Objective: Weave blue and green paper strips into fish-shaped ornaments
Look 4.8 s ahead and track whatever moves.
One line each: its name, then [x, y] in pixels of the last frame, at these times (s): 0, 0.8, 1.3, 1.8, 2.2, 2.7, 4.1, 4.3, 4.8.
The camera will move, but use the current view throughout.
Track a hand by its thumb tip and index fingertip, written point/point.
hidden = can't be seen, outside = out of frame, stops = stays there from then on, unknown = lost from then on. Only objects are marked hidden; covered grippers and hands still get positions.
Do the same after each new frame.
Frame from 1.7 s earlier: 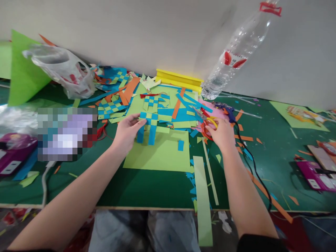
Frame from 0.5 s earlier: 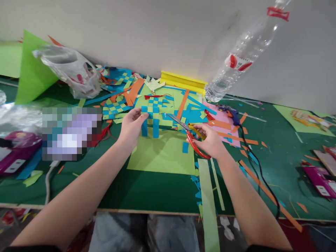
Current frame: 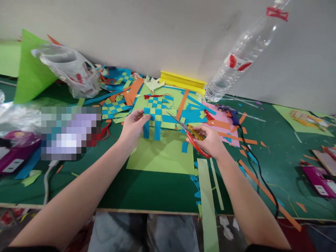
blue and green woven paper fish: [155, 113] [150, 110] [154, 109] [154, 110] [150, 109] [156, 114] [156, 115] [157, 115] [149, 111]
red and yellow handled scissors: [192, 134] [194, 130] [189, 133] [189, 133] [189, 134] [185, 139] [182, 142] [181, 142] [184, 141]
left hand: [151, 115]/[149, 111] [143, 109]/[138, 105] [148, 111]/[143, 103] [149, 112]/[146, 105] [145, 109]/[141, 104] [151, 113]/[146, 109] [154, 115]/[151, 111] [154, 115]/[151, 112] [146, 111]/[140, 107]
right hand: [186, 139]/[191, 132] [188, 137]/[193, 123] [185, 142]/[186, 131] [184, 142]/[185, 136] [185, 142]/[187, 128] [181, 147]/[182, 135] [182, 148]/[181, 137] [183, 149]/[180, 141] [184, 149]/[183, 139]

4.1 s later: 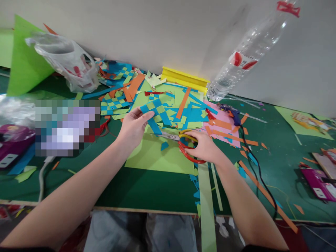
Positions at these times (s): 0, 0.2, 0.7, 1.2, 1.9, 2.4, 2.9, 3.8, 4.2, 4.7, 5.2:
blue and green woven paper fish: [157, 113] [158, 113] [149, 108] [157, 112] [159, 114] [163, 118] [161, 115] [161, 113] [162, 115] [161, 115] [168, 131]
red and yellow handled scissors: [183, 141] [182, 141] [184, 140] [186, 142] [184, 147] [208, 124] [205, 121] [185, 141] [184, 142] [197, 128] [201, 126]
left hand: [155, 112]/[152, 108] [155, 113]/[152, 109] [147, 108]/[141, 104] [154, 113]/[147, 106] [156, 114]/[151, 107] [159, 117]/[158, 116] [157, 116]/[153, 114] [155, 113]/[150, 111] [158, 115]/[152, 112] [157, 115]/[154, 113] [164, 122]/[162, 122]
right hand: [182, 148]/[181, 136] [184, 148]/[181, 140] [185, 148]/[184, 138] [185, 149]/[184, 134] [189, 152]/[183, 144] [202, 125]/[205, 119] [199, 129]/[206, 118] [187, 149]/[185, 135] [186, 148]/[183, 138] [194, 135]/[195, 125] [201, 130]/[205, 123]

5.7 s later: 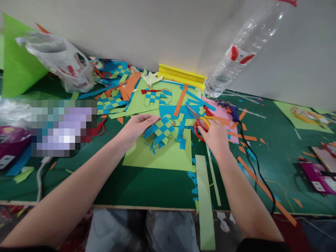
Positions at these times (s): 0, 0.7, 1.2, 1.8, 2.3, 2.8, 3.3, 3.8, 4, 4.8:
blue and green woven paper fish: [165, 128] [166, 138] [164, 147] [162, 149] [163, 153] [163, 160] [164, 159] [165, 158] [165, 156] [165, 150]
light green rectangular paper sheet: [159, 150] [159, 150] [159, 150] [159, 150] [159, 150] [159, 151] [160, 148] [159, 144] [159, 144] [161, 141]
left hand: [159, 117]/[159, 119] [166, 130]/[164, 127] [169, 136]/[167, 133] [169, 138]/[167, 137] [162, 139]/[162, 133] [158, 130]/[158, 123] [160, 129]/[163, 115] [155, 130]/[158, 115] [157, 137]/[162, 117] [157, 133]/[161, 122]
right hand: [200, 126]/[203, 120] [177, 137]/[175, 131] [171, 142]/[171, 142] [171, 144]/[171, 147] [173, 147]/[175, 150] [172, 154]/[174, 155] [172, 153]/[174, 155] [173, 152]/[175, 154] [173, 152]/[175, 153] [172, 145]/[175, 147]

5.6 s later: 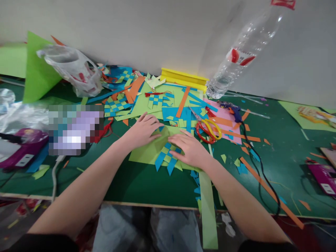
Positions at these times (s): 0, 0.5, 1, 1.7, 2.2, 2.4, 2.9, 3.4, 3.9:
left hand: [161, 135]/[163, 126] [163, 139]/[167, 130] [163, 138]/[166, 130] [164, 138]/[167, 130] [163, 138]/[166, 129] [163, 138]/[166, 129] [163, 138]/[166, 129] [166, 130]/[169, 125] [167, 138]/[165, 137]
right hand: [170, 152]/[167, 142] [170, 165]/[165, 154] [172, 155]/[168, 148] [215, 113]/[212, 109] [213, 108]/[207, 107] [210, 107]/[206, 107] [209, 105]/[208, 107] [187, 110]/[186, 112] [168, 134]/[165, 138]

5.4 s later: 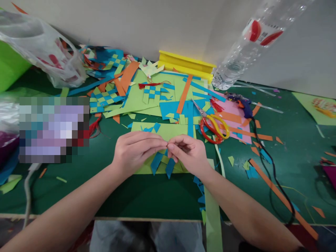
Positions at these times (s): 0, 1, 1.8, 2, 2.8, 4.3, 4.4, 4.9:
left hand: [165, 147]/[166, 146] [162, 149]/[165, 149] [159, 148]/[163, 148] [160, 147]/[163, 147] [160, 147]/[163, 147] [163, 147]/[163, 146] [161, 144]/[157, 141] [122, 120]/[108, 123]

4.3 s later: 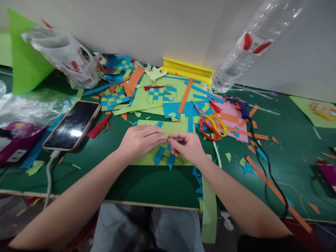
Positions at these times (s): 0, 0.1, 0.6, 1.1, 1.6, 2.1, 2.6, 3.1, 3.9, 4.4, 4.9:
left hand: [165, 140]/[165, 139] [164, 137]/[161, 135] [130, 117]/[117, 120] [163, 130]/[166, 129] [169, 138]/[172, 136] [168, 139]/[169, 139] [169, 138]/[169, 138] [168, 136]/[168, 137] [167, 138]/[164, 140] [167, 138]/[166, 138] [165, 142]/[158, 141]
right hand: [167, 140]/[167, 142] [168, 140]/[168, 141] [170, 141]/[171, 142] [171, 135]/[173, 137] [171, 136]/[171, 138] [171, 137]/[169, 139] [171, 137]/[169, 139] [191, 124]/[186, 126] [167, 146]/[172, 139] [166, 148]/[172, 141] [170, 137]/[170, 136]

